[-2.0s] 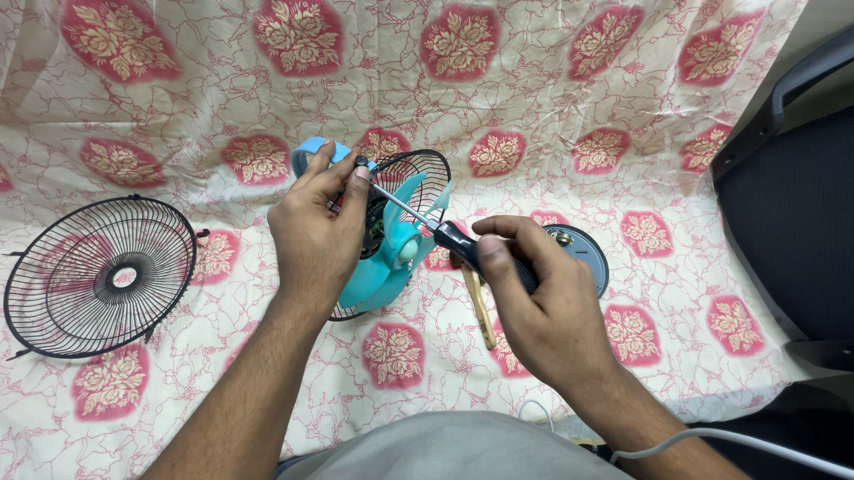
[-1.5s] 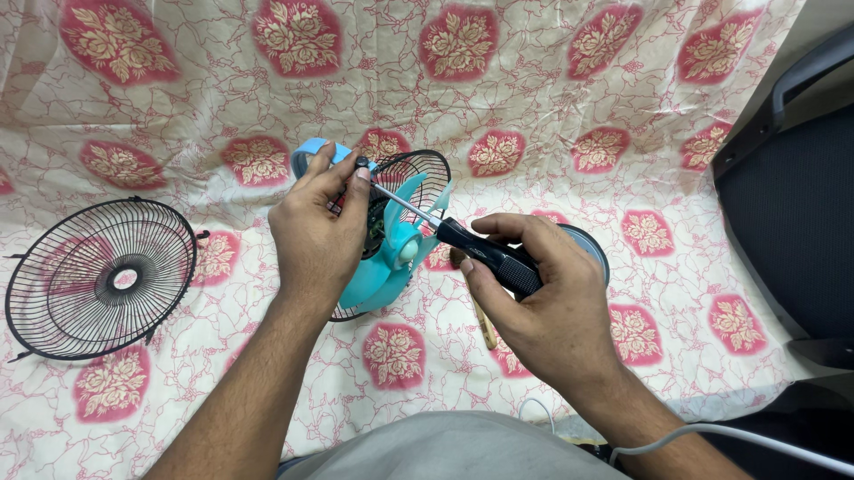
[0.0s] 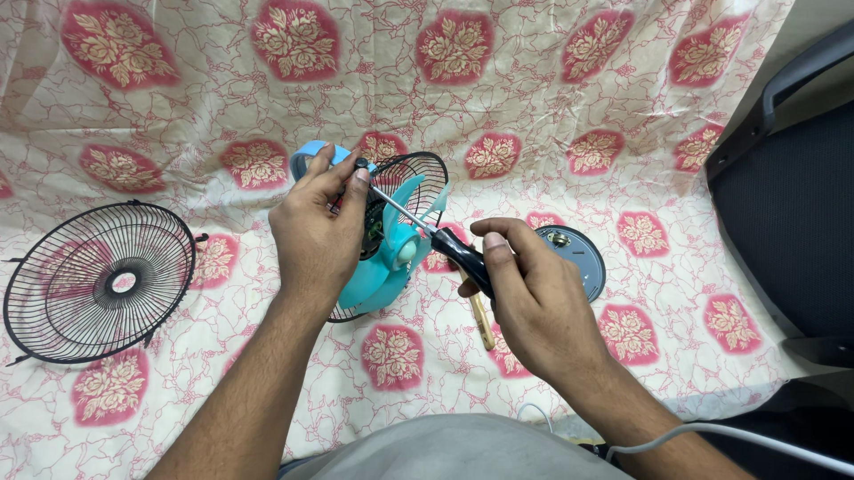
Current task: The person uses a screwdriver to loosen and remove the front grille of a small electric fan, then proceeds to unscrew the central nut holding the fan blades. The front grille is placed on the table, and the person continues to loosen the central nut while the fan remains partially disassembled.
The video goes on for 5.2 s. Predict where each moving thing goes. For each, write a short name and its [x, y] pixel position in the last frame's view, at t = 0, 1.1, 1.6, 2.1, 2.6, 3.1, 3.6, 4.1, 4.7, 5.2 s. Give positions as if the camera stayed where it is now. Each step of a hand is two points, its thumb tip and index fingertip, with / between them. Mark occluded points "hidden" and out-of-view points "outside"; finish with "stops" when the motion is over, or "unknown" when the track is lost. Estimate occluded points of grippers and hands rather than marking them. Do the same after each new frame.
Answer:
right hand: [483, 244]/[476, 228] [467, 266]/[469, 236] [493, 242]/[482, 228] [474, 250]/[484, 223] [470, 255]/[481, 226] [481, 237]/[469, 233] [467, 248]/[469, 226] [473, 261]/[476, 234] [480, 246]/[469, 229] [467, 260]/[476, 225]

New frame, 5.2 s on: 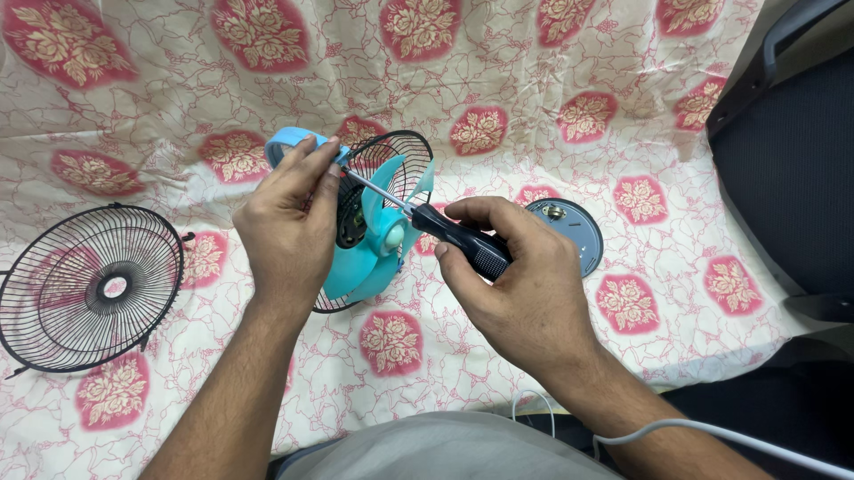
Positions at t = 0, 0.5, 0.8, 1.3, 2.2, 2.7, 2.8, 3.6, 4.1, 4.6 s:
left hand: [333, 172]/[330, 142] [343, 177]/[343, 157] stops
right hand: [446, 250]/[454, 213] [474, 222]/[466, 202] [451, 238]/[463, 200] [454, 229]/[459, 197] [444, 243]/[454, 200] [449, 234]/[451, 211] [444, 241]/[447, 208] [437, 252]/[452, 210] [442, 250]/[447, 221] [446, 240]/[445, 223]

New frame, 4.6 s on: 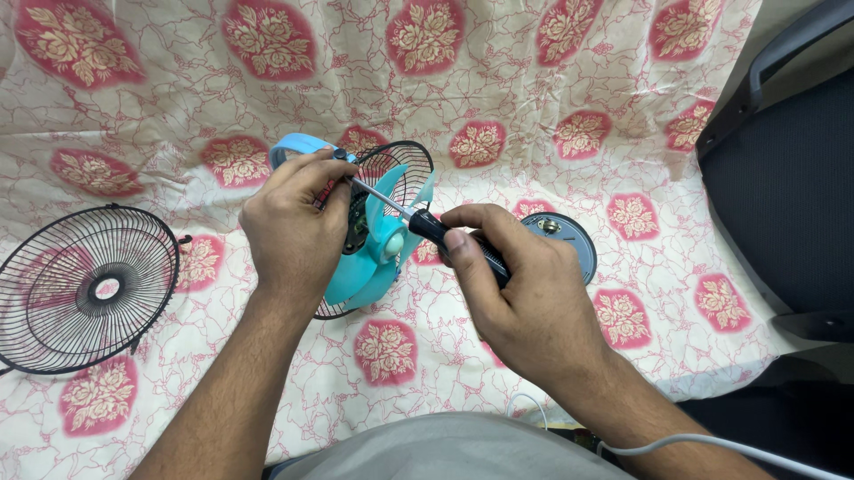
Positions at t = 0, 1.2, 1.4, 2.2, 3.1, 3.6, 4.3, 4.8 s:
left hand: [344, 179]/[347, 162] [343, 180]/[341, 163] [343, 179]/[335, 165] [342, 175]/[327, 162] [340, 177]/[327, 170] [338, 176]/[327, 170] [340, 177]/[328, 174] [338, 180]/[330, 162]
right hand: [452, 242]/[451, 225] [451, 239]/[455, 216] [444, 250]/[455, 214] [459, 238]/[459, 219] [456, 240]/[458, 215] [458, 247]/[462, 220] [442, 254]/[459, 218] [439, 255]/[457, 219]

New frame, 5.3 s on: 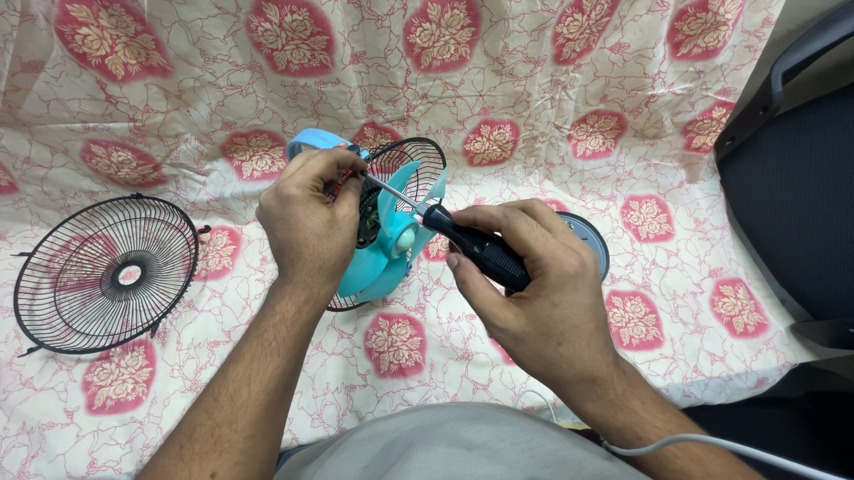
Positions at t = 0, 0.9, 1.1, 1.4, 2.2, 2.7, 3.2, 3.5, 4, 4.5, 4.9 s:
right hand: [455, 259]/[463, 220] [476, 234]/[468, 238] [464, 249]/[471, 224] [479, 231]/[476, 246] [463, 246]/[466, 222] [462, 252]/[461, 233] [461, 246]/[457, 229] [452, 261]/[456, 219] [454, 253]/[466, 223] [468, 251]/[454, 243] [466, 244]/[463, 237]

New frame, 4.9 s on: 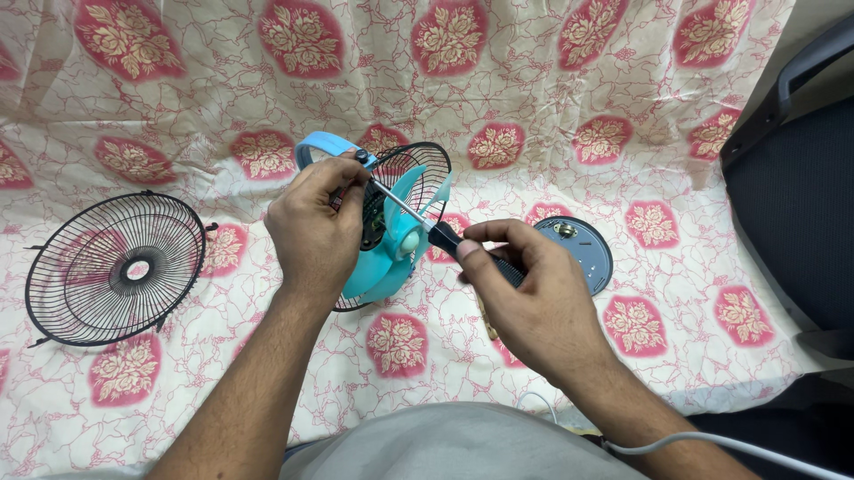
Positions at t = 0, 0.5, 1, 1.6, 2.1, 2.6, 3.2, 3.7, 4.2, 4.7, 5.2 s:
black-handled screwdriver: [444, 237] [449, 233] [450, 233] [448, 239] [436, 253] [435, 257] [443, 250] [442, 253] [438, 255] [437, 251] [433, 259]
right hand: [472, 249]/[468, 242] [463, 265]/[477, 230] [462, 261]/[473, 223] [485, 255]/[464, 242] [471, 268]/[441, 267] [468, 258]/[442, 272] [485, 257]/[455, 274] [481, 256]/[454, 277] [473, 263]/[448, 275] [446, 279]/[439, 282] [443, 292]/[442, 265]

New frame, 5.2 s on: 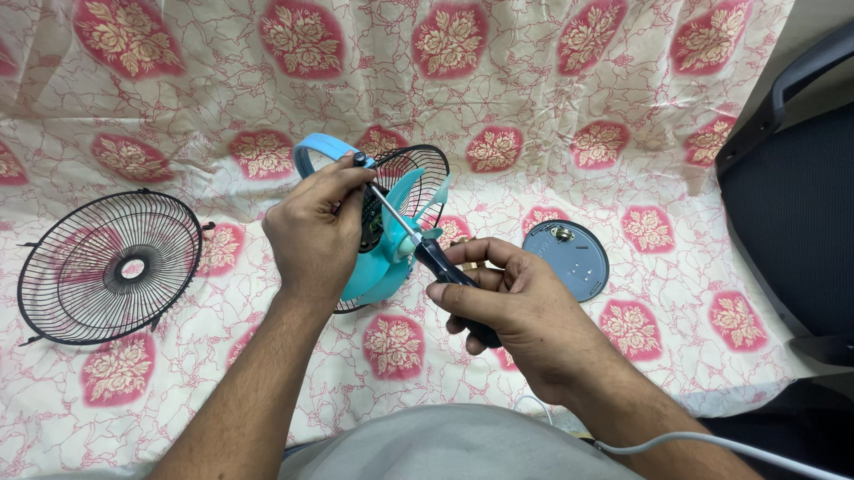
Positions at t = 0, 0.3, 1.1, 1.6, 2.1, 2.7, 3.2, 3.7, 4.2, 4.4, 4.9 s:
right hand: [442, 292]/[441, 265] [491, 246]/[450, 255] [475, 266]/[445, 261] [492, 260]/[459, 269] [479, 256]/[456, 261] [488, 254]/[451, 258] [479, 258]/[451, 264] [447, 294]/[447, 257] [452, 276]/[443, 254] [475, 265]/[448, 251] [479, 256]/[451, 259]

